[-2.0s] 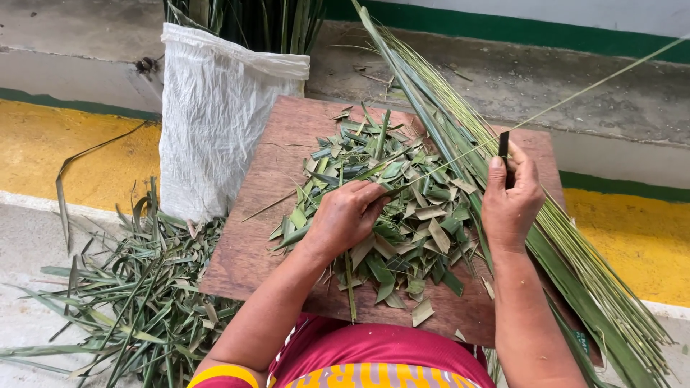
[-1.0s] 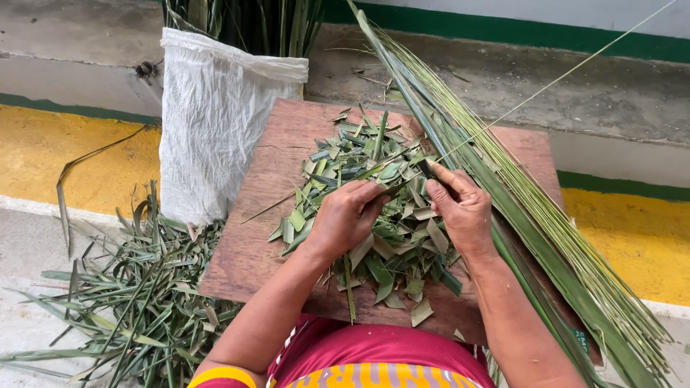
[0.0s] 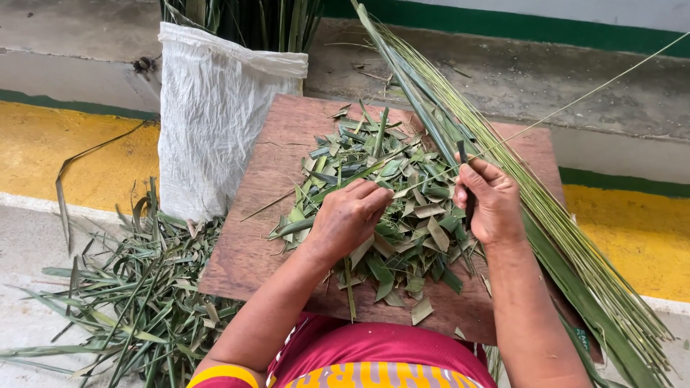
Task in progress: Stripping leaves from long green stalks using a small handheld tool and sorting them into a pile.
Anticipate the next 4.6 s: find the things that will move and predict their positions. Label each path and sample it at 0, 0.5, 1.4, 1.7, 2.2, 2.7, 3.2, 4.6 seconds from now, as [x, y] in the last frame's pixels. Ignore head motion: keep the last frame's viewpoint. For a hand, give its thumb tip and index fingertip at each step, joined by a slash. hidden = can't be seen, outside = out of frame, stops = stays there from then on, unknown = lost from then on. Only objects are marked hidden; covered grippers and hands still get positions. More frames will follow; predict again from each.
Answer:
small black knife: [465, 167] [509, 170] [435, 190] [432, 190] [418, 193] hidden hidden hidden
green palm leaf with long thin midrib: [433, 176] [417, 155] [383, 180] [392, 182] [392, 173] [399, 178] [402, 184] [395, 172]
left hand: [387, 205]/[386, 199] [379, 189]/[374, 189] [379, 186]/[383, 184] [392, 189]/[396, 174] [392, 194]/[395, 186] [394, 202]/[402, 194] [398, 207]/[400, 201] [389, 196]/[392, 186]
right hand: [465, 170]/[460, 159] [492, 159]/[496, 138] [417, 191]/[419, 164] [404, 201]/[406, 201] [412, 198]/[400, 176] [411, 196]/[416, 159] [441, 170]/[439, 146] [412, 199]/[402, 179]

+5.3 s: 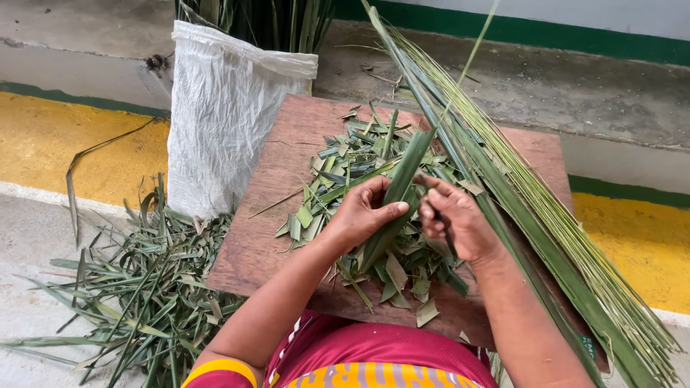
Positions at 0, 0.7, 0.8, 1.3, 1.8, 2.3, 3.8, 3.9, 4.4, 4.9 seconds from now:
small black knife: [446, 232] [441, 236] [442, 237] [433, 192] [446, 205] [461, 218] [480, 181] [469, 207] [437, 184] [473, 165]
green palm leaf with long thin midrib: [410, 167] [410, 155] [413, 159] [415, 161] [427, 178] [440, 171] [438, 176] [429, 169] [433, 169] [438, 184]
left hand: [407, 208]/[402, 196] [399, 197]/[399, 189] [402, 200]/[401, 192] [405, 205]/[405, 195] [410, 215]/[410, 207] [388, 213]/[426, 187] [393, 212]/[422, 197] [383, 207]/[415, 190] [390, 215]/[421, 189] [396, 223]/[427, 203]
right hand: [432, 195]/[416, 182] [425, 201]/[409, 187] [426, 199]/[412, 187] [424, 203]/[418, 185] [435, 188]/[439, 165] [463, 181]/[447, 159] [492, 166]/[521, 133] [472, 172]/[474, 143] [434, 191]/[427, 185] [466, 177]/[480, 150]

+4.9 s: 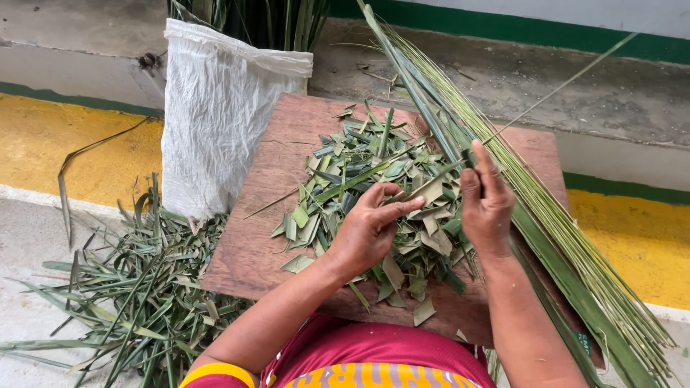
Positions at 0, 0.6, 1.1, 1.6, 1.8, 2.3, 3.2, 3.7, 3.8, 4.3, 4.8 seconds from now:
small black knife: [469, 163] [425, 194] [419, 186] [470, 169] [437, 235] [436, 231] [451, 172] [506, 152] [517, 151] [473, 172] [430, 189]
green palm leaf with long thin midrib: [434, 182] [417, 169] [422, 169] [418, 174] [407, 169] [408, 178] [411, 193] [395, 181] [395, 178] [425, 203] [423, 198]
left hand: [393, 222]/[423, 201] [382, 207]/[396, 191] [397, 211]/[405, 196] [400, 212]/[406, 200] [395, 203]/[396, 189] [397, 201]/[395, 202] [404, 208]/[406, 213] [387, 193]/[394, 202] [387, 191]/[394, 200] [402, 219]/[415, 231] [406, 211]/[409, 227]
right hand: [463, 174]/[477, 147] [418, 195]/[412, 188] [419, 193]/[436, 160] [458, 174]/[483, 136] [419, 203]/[407, 178] [423, 197]/[408, 183] [441, 183]/[445, 164] [499, 162]/[515, 139] [509, 159]/[525, 136] [473, 172]/[472, 143] [432, 197]/[421, 179]

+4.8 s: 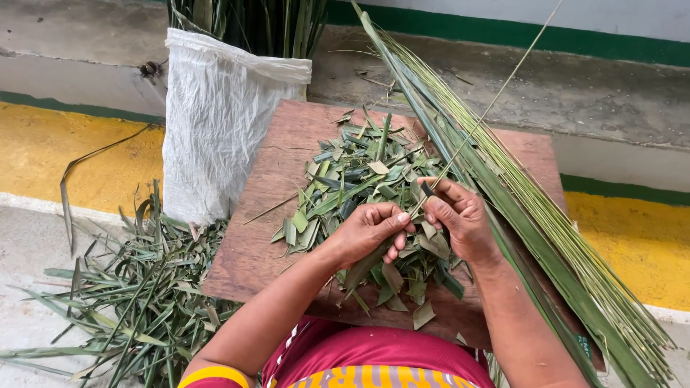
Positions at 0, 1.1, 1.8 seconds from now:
green palm leaf with long thin midrib: [423, 202] [425, 193] [414, 184]
left hand: [405, 215]/[408, 231] [403, 216]/[402, 229] [397, 206]/[397, 221]

